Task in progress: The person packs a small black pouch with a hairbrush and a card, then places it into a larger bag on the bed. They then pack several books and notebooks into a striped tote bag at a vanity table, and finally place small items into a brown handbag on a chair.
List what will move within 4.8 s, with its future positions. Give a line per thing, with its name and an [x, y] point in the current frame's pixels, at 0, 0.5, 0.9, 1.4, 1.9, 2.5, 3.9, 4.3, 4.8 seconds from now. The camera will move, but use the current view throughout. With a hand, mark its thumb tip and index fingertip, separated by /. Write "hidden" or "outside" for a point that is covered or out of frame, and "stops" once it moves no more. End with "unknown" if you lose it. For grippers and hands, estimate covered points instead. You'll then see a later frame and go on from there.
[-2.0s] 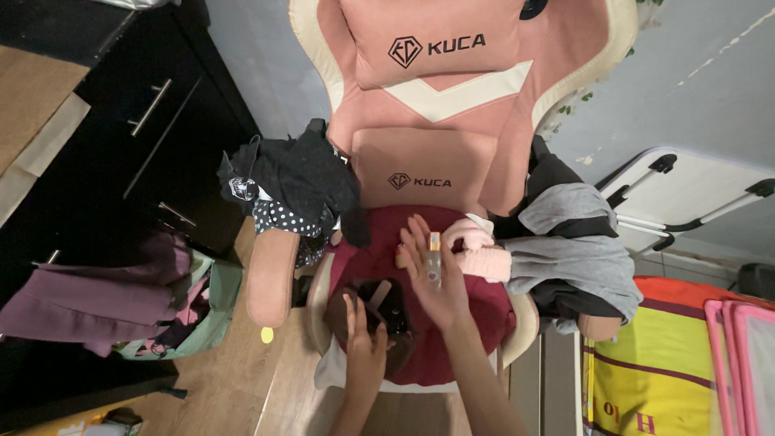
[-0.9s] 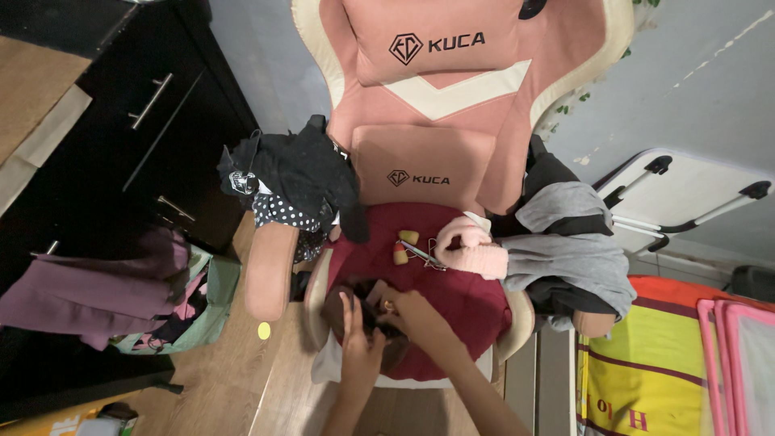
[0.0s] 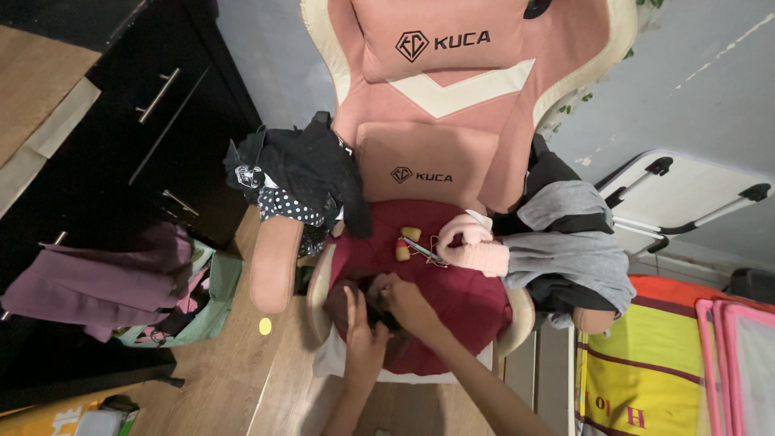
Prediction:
green and purple pen: [421, 249] [421, 249] [421, 249] [421, 249] [421, 249] [421, 249] [440, 264] [422, 277] hidden
left hand: [378, 326]/[359, 290] [372, 304]/[359, 283] [366, 319]/[358, 304] [365, 324]/[357, 313] [370, 320]/[360, 310] [369, 305]/[360, 297] [375, 300]/[367, 293] stops
right hand: [385, 293]/[382, 290] [384, 304]/[382, 297] [377, 306]/[376, 296] [364, 306]/[361, 296] [362, 308]/[364, 304] [419, 259]/[422, 241] [453, 257]/[464, 227] [432, 262]/[442, 239] [412, 316]/[412, 308]

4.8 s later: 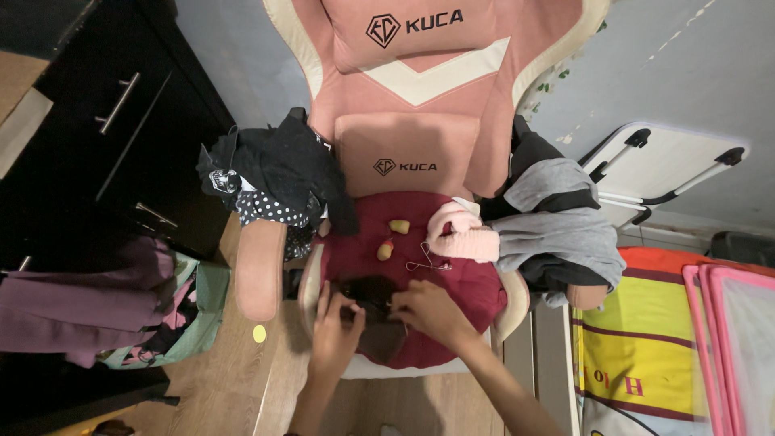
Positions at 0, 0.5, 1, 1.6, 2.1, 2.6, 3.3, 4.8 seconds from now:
metal bow hair clip: [427, 260] [427, 260] [427, 260] [426, 262] [426, 263] [426, 248] [364, 295] hidden
keychain with two yellow charms: [392, 239] [392, 239] [392, 230] [409, 255] [385, 240] [385, 240] [385, 240] [381, 233]
right hand: [399, 317]/[398, 309] [404, 272]/[404, 271] [378, 239]/[383, 229] [404, 253]/[400, 244] [426, 267]/[431, 257] [433, 262]/[421, 254] [376, 300]/[378, 294] [384, 229]/[394, 220]

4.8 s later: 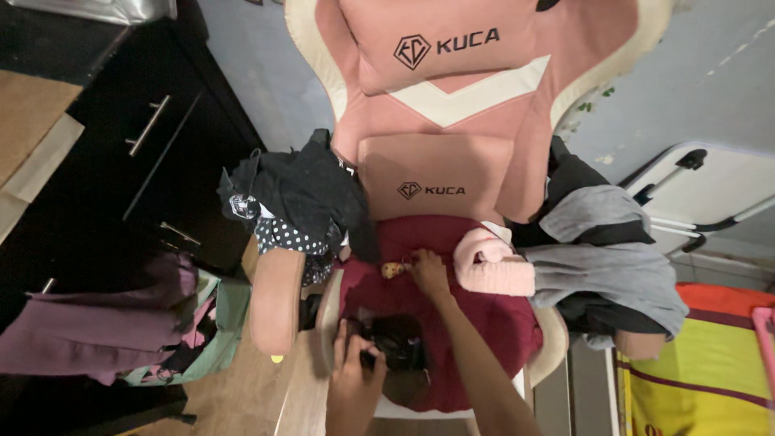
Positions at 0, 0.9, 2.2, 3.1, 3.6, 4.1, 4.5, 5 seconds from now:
keychain with two yellow charms: [402, 268] [458, 274] [396, 348] [396, 348] [396, 348] hidden hidden hidden
left hand: [378, 352]/[365, 345] [378, 348]/[367, 341] [394, 344]/[375, 338] [378, 317]/[377, 307] [377, 312]/[377, 306] [371, 327]/[369, 312] [381, 309]/[382, 293] [383, 299]/[382, 296]
right hand: [405, 263]/[415, 253] [506, 256]/[472, 243] [426, 340]/[427, 327] [433, 376]/[427, 360] [425, 392]/[420, 359] [436, 371]/[430, 354] [421, 367]/[434, 347] [448, 326]/[447, 307]

